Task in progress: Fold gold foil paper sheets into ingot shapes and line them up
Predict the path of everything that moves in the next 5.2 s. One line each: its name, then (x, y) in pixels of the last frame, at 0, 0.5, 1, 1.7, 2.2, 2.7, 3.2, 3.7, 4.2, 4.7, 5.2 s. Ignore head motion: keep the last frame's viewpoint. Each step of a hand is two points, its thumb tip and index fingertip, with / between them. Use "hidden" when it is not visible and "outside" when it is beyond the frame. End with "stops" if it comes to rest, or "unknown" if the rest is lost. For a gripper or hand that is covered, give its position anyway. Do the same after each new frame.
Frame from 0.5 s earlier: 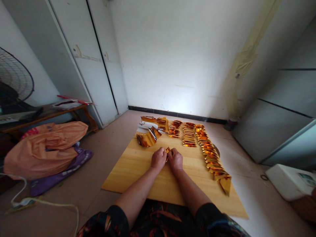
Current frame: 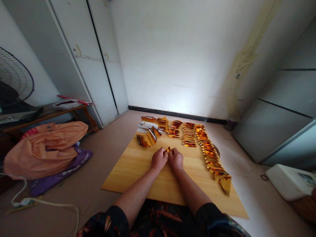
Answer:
folded gold foil ingot: (168, 151) (170, 150) (169, 151) (169, 152) (169, 154) (168, 155) (169, 154) (170, 154) (177, 142) (175, 137) (174, 137)
left hand: (165, 152)/(165, 154) (167, 154)/(166, 155) (165, 152)/(165, 153) (163, 153)/(164, 152) (163, 155)/(166, 154) (163, 154)/(166, 153) (164, 155)/(166, 154) (165, 157)/(167, 151) stops
right hand: (170, 150)/(170, 154) (173, 149)/(172, 152) (173, 150)/(171, 153) (174, 152)/(173, 147) (172, 153)/(172, 155) (172, 154)/(171, 154) (173, 154)/(171, 155) (177, 152)/(176, 155) (181, 142)/(181, 144) (177, 139)/(177, 140) (177, 139)/(177, 138)

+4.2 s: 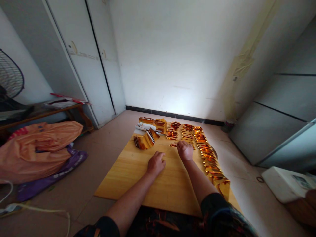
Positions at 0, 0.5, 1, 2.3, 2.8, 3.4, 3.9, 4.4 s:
folded gold foil ingot: (175, 145) (172, 139) stops
left hand: (162, 161)/(165, 155) (162, 162)/(165, 158) (162, 163)/(166, 160) (163, 163)/(165, 163) (163, 162)/(165, 164) (161, 162)/(164, 162) (149, 149)/(148, 143) (152, 146)/(149, 146)
right hand: (180, 144)/(179, 146) (175, 141)/(175, 142) (175, 141)/(175, 141) (168, 144)/(170, 145) (169, 143)/(172, 146) (169, 148)/(171, 149) (167, 161)/(168, 163) (167, 160)/(167, 163)

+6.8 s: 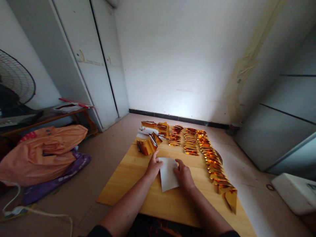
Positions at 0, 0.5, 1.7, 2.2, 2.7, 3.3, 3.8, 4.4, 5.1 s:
white-backed gold foil sheet: (169, 173) (169, 176) (167, 167) stops
left hand: (162, 163)/(163, 152) (169, 173)/(172, 173) (162, 165)/(163, 158) (160, 165)/(162, 159) (159, 165)/(163, 160) (165, 166)/(166, 169) (164, 167)/(166, 169) (162, 171)/(165, 165) (161, 171)/(165, 165)
right hand: (176, 168)/(175, 160) (178, 171)/(175, 172) (172, 163)/(174, 163) (174, 163)/(173, 161) (175, 160)/(174, 160) (174, 160)/(174, 159) (174, 166)/(172, 167) (178, 170)/(173, 171) (176, 170)/(174, 168)

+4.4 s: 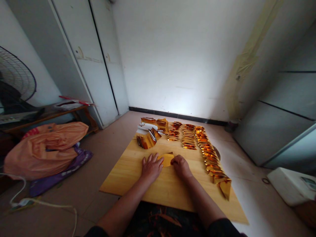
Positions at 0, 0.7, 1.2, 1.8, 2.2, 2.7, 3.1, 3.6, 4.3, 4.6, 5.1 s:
left hand: (161, 165)/(164, 159) (160, 164)/(164, 159) (165, 163)/(168, 164) (163, 163)/(164, 163) (163, 162)/(163, 163) (162, 159)/(164, 160) (162, 155)/(164, 153) (163, 153)/(162, 148) (164, 153)/(163, 150) (164, 154)/(164, 154) (165, 157)/(164, 154)
right hand: (176, 163)/(171, 165) (175, 163)/(172, 162) (173, 164)/(172, 166) (172, 164)/(173, 166) (172, 164)/(173, 166) (173, 160)/(172, 162) (174, 154)/(173, 156) (175, 154)/(174, 153) (172, 156)/(171, 157) stops

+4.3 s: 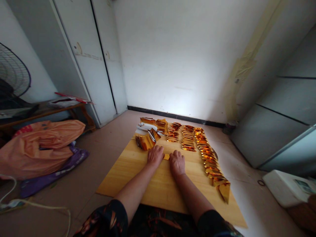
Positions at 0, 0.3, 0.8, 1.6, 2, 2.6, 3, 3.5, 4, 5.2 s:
left hand: (163, 154)/(162, 151) (163, 155)/(163, 155) (164, 158)/(163, 155) (156, 157)/(162, 153) (157, 158)/(160, 156) (159, 160)/(162, 161) (160, 165)/(162, 165) (160, 163)/(161, 164) (160, 160)/(158, 162) (162, 159)/(163, 160)
right hand: (171, 157)/(170, 158) (171, 157)/(170, 158) (169, 158)/(170, 158) (175, 158)/(171, 157) (175, 159)/(172, 158) (175, 161)/(172, 162) (176, 167)/(173, 168) (174, 163)/(174, 165) (174, 159)/(174, 162) (174, 161)/(172, 162)

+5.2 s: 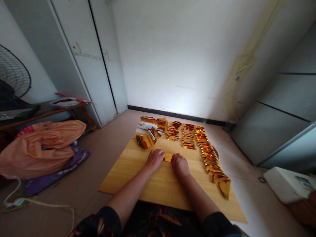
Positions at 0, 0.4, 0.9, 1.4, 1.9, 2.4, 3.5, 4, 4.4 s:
white-backed gold foil sheet: (168, 157) (168, 157) (168, 158) (167, 158) (169, 160) (168, 162) (167, 164) stops
left hand: (162, 157)/(163, 159) (164, 158)/(163, 159) (162, 159)/(163, 158) (157, 159)/(163, 158) (162, 160)/(161, 162) (161, 165)/(162, 157) (158, 167)/(163, 166) (164, 165)/(163, 168) (166, 167)/(168, 170)
right hand: (174, 159)/(173, 160) (169, 159)/(173, 160) (174, 161)/(173, 160) (176, 161)/(174, 160) (177, 166)/(173, 166) (175, 168)/(175, 158) (175, 173)/(173, 170) (175, 168)/(174, 169) (176, 168)/(174, 157)

